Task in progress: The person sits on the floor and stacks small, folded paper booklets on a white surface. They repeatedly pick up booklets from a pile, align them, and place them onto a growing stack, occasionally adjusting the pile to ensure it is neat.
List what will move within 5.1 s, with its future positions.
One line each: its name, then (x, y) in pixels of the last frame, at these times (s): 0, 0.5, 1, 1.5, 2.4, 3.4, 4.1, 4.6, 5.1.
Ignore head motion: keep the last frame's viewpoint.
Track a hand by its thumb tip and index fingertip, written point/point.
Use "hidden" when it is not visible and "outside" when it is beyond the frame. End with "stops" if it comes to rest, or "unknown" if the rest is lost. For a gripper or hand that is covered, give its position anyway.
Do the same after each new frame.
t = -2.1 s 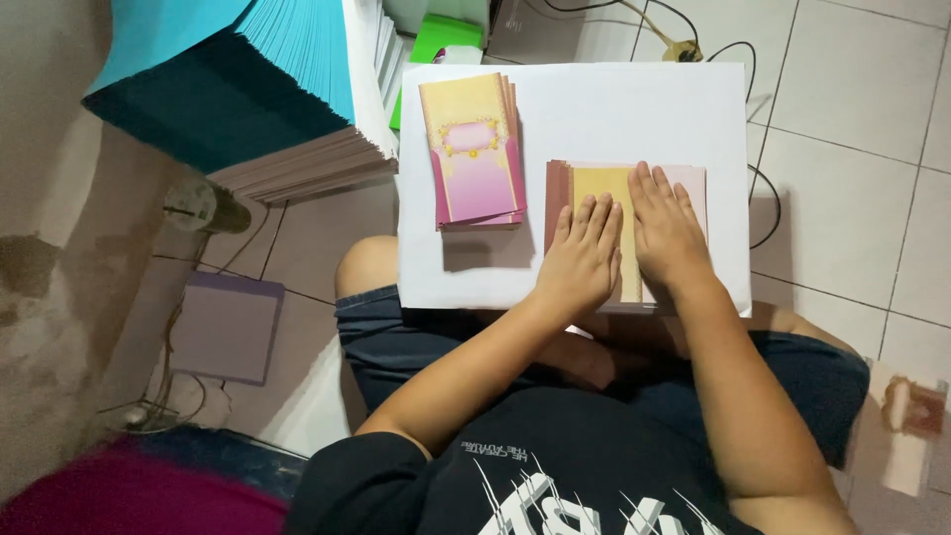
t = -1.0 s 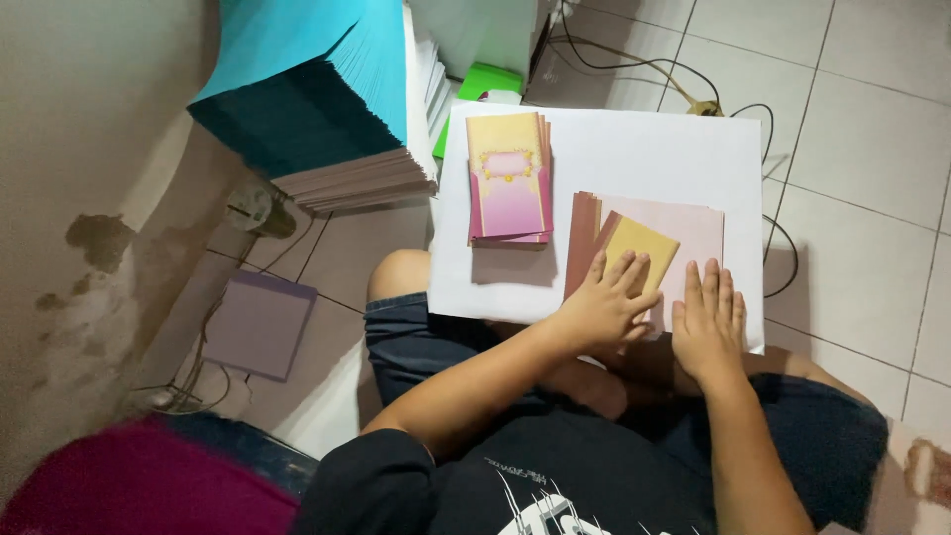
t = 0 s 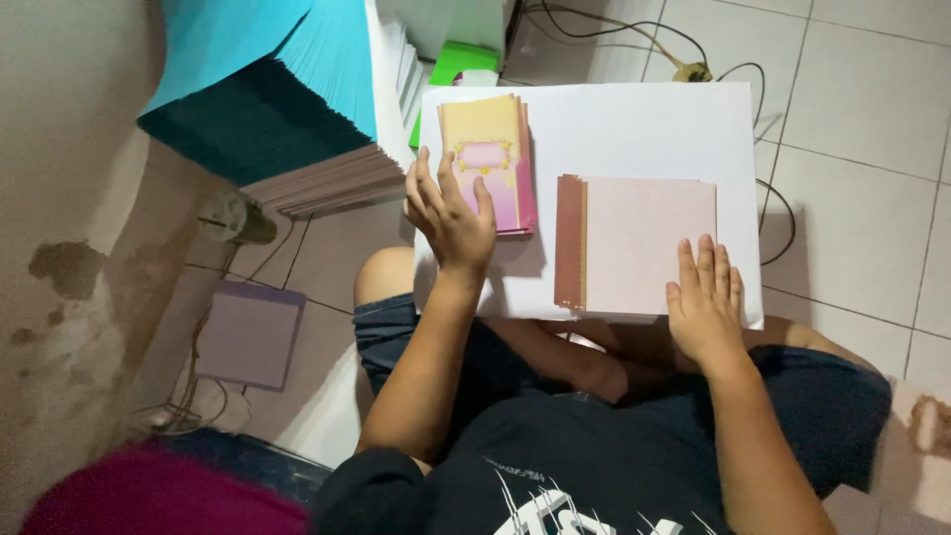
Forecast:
pink and yellow paper booklet: (642, 245) (645, 246) (621, 245) (610, 247) (613, 248) (603, 256) (480, 167) stops
pink and yellow paper booklet: hidden hidden hidden hidden hidden (642, 245) (642, 245) (641, 248) (621, 245)
left hand: (487, 187)/(461, 158) (641, 283)/(650, 241) (628, 258)/(615, 209) (630, 266)/(623, 220) (624, 261)/(614, 217) (593, 270)/(587, 260) (497, 171)/(467, 137) (640, 279)/(648, 235) (611, 250)/(616, 212)
right hand: (669, 285)/(686, 242) (668, 284)/(725, 242) (651, 284)/(646, 255) (638, 244)/(645, 200) (639, 250)/(653, 205) (679, 278)/(686, 233) (643, 288)/(684, 234) (667, 274)/(727, 230) (646, 286)/(641, 252)

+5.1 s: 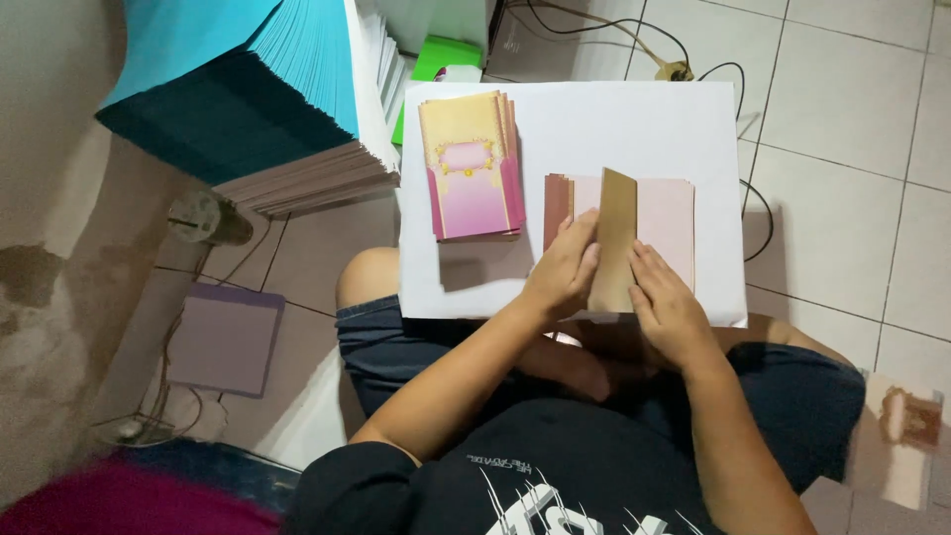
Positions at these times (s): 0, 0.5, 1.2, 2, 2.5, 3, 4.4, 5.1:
pink and yellow paper booklet: (609, 244) (598, 242) (600, 244) (578, 227) (471, 158) stops
pink and yellow paper booklet: hidden hidden hidden (628, 244) (628, 244) (625, 246) (592, 247) (604, 265)
left hand: (600, 250)/(604, 211) (612, 259)/(609, 218) (614, 257)/(621, 215) (540, 239)/(536, 225) (480, 185)/(457, 154) (620, 286)/(630, 244) (608, 266)/(602, 221) (624, 318)/(643, 269)
right hand: (634, 285)/(629, 251) (638, 222)/(627, 180) (639, 217)/(632, 175) (673, 238)/(674, 200) (657, 249)/(695, 211) (662, 270)/(704, 233) (631, 251)/(623, 208) (673, 269)/(667, 231)

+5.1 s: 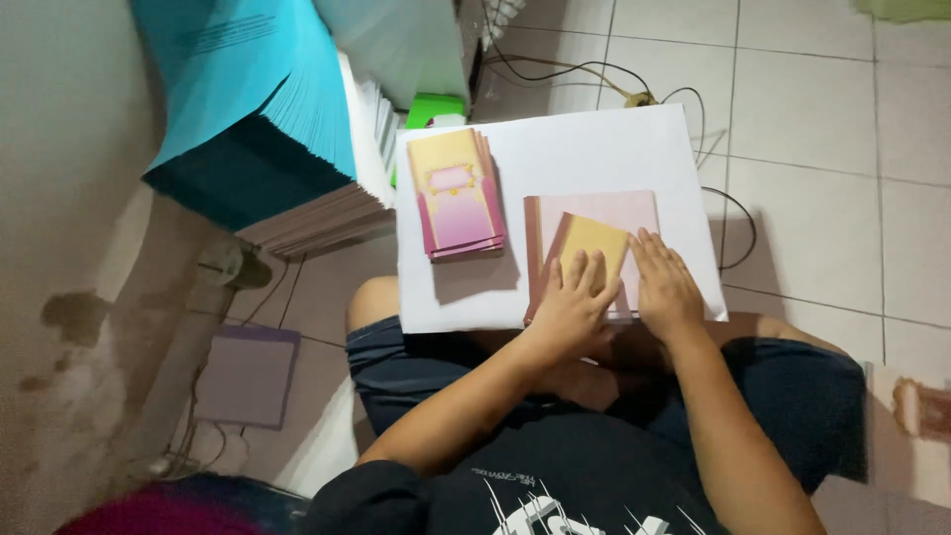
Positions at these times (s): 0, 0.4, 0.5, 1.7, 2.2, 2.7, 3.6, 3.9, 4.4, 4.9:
pink and yellow paper booklet: (582, 273) (479, 193) (455, 174) (442, 183) (442, 183) (442, 183) (442, 183) (442, 183) hidden hidden
pink and yellow paper booklet: (609, 223) (609, 223) (609, 223) (596, 250) (561, 250) (563, 248) (570, 254) (547, 290) (453, 180) (445, 184)
left hand: (604, 319)/(616, 272) (449, 218)/(446, 202) (430, 203)/(419, 179) (598, 280)/(594, 242) (576, 258)/(555, 212) (578, 262)/(570, 225) (608, 298)/(602, 244) (575, 327)/(577, 296) (424, 182)/(403, 165) (584, 268)/(587, 232)
right hand: (645, 271)/(635, 236) (642, 269)/(633, 237) (642, 269)/(633, 236) (630, 266)/(640, 249) (601, 302)/(595, 263) (589, 239)/(585, 202) (624, 275)/(637, 238) stops

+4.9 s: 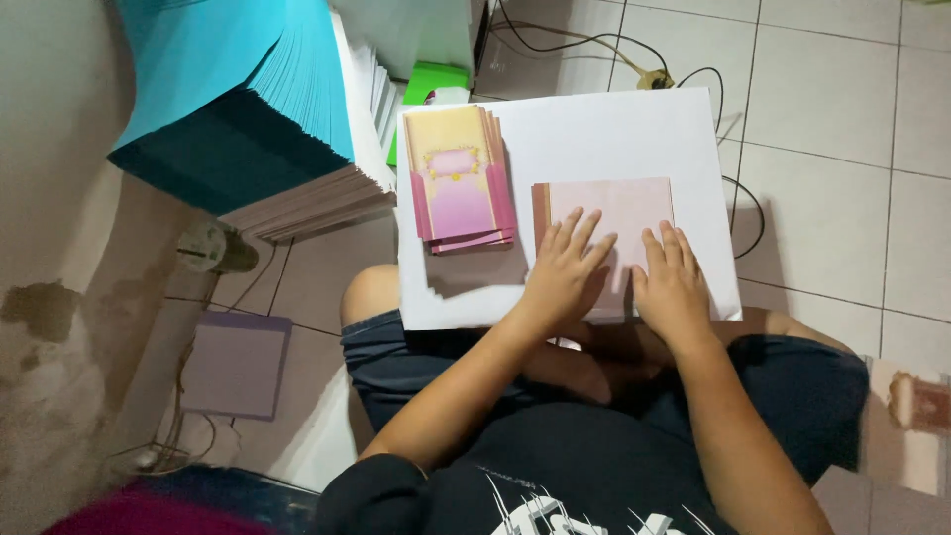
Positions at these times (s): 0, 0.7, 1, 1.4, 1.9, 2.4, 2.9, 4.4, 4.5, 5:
pink and yellow paper booklet: (606, 245) (603, 245) (577, 243) (574, 242) (578, 252) (565, 257) (445, 169) stops
pink and yellow paper booklet: hidden hidden hidden hidden (614, 250) (614, 250) (614, 250) (586, 244) (587, 244) (577, 244)
left hand: (599, 268)/(605, 230) (604, 266)/(602, 236) (588, 261)/(582, 213) (588, 261)/(585, 223) (602, 281)/(613, 239) (546, 271)/(544, 264) (432, 184)/(401, 160) (607, 260)/(610, 243) (606, 261)/(609, 245) (563, 257)/(553, 198)
right hand: (635, 271)/(653, 231) (653, 270)/(622, 252) (611, 297)/(604, 264) (610, 225)/(601, 183) (641, 284)/(651, 242) (636, 277)/(650, 236) (632, 282)/(649, 236) (608, 281)/(610, 244) stops

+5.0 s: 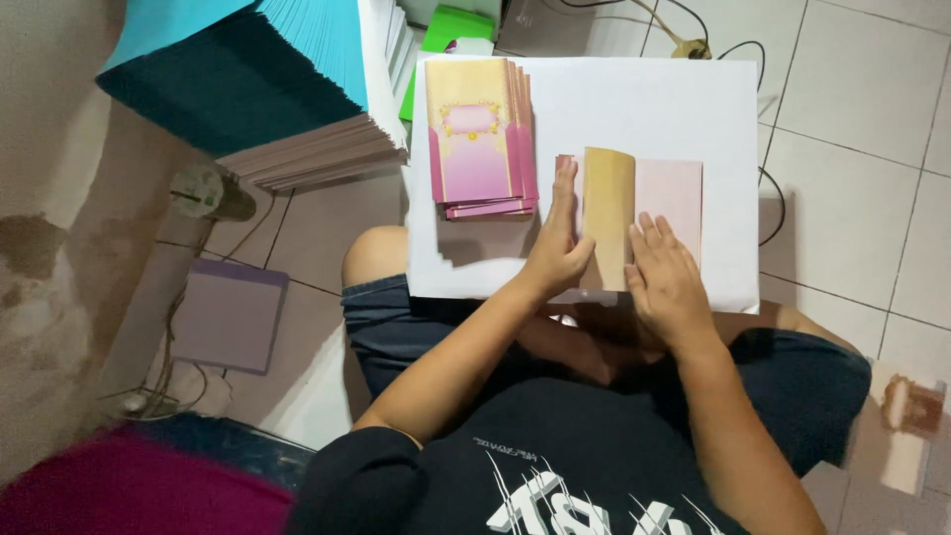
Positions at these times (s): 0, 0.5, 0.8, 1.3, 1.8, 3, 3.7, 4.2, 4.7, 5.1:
pink and yellow paper booklet: (605, 223) (600, 225) (597, 224) (599, 224) (569, 257) (472, 124) stops
pink and yellow paper booklet: (654, 226) (654, 226) (654, 226) (654, 226) (654, 226) (654, 226) (637, 227) (602, 227) stops
left hand: (587, 235)/(585, 171) (614, 242)/(612, 199) (612, 238)/(610, 195) (619, 243)/(617, 196) (579, 322)/(586, 291) (626, 273)/(636, 225) (633, 276)/(638, 224) (615, 252)/(613, 206) stops
right hand: (632, 267)/(638, 224) (632, 227)/(629, 186) (633, 251)/(629, 207) (639, 213)/(640, 170) (684, 204)/(683, 176) (691, 248)/(730, 224) (690, 226)/(671, 230) (629, 266)/(631, 225) (625, 217)/(637, 171) (629, 220)/(638, 174)

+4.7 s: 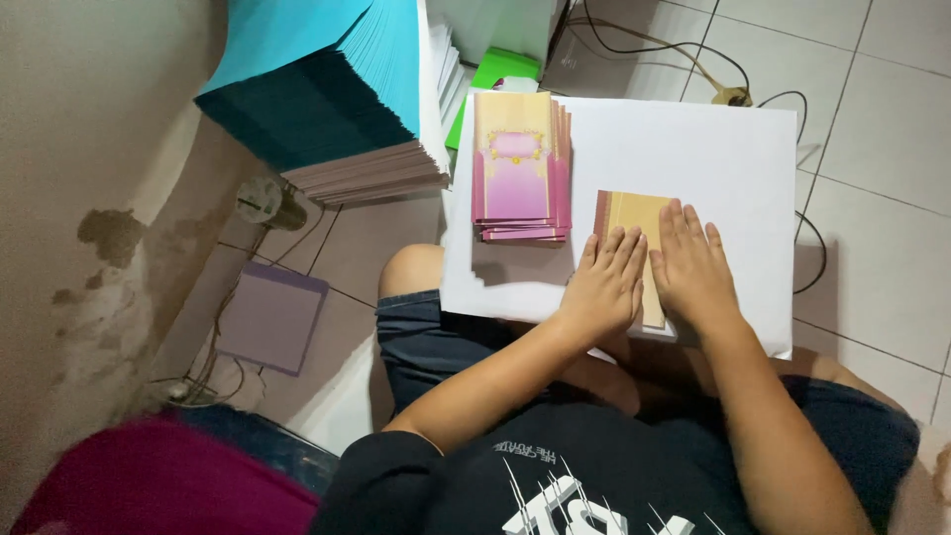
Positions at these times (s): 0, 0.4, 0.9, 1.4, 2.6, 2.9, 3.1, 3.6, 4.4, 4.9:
pink and yellow paper booklet: (632, 259) (634, 262) (630, 305) (601, 211) (527, 163) (505, 173) (496, 177) (525, 180) (531, 175) (572, 207)
stack of folded pink and yellow booklets: (522, 168) (522, 168) (522, 168) (522, 168) (524, 172) (506, 181) (498, 184) (528, 188) (532, 182) (581, 196)
left hand: (639, 283)/(639, 239) (642, 288)/(644, 244) (628, 342)/(636, 302) (544, 270)/(531, 231) (496, 157)/(482, 171) (481, 148)/(461, 159) (477, 151)/(459, 152) (524, 165)/(482, 156) (524, 167)/(491, 137) (558, 210)/(531, 142)
right hand: (655, 252)/(668, 208) (659, 255)/(670, 211) (781, 228)/(762, 201) (621, 228)/(624, 207) (552, 164)/(542, 171) (535, 169)/(534, 180) (516, 182)/(519, 177) (550, 170)/(544, 170) (556, 169)/(550, 163) (585, 221)/(592, 193)

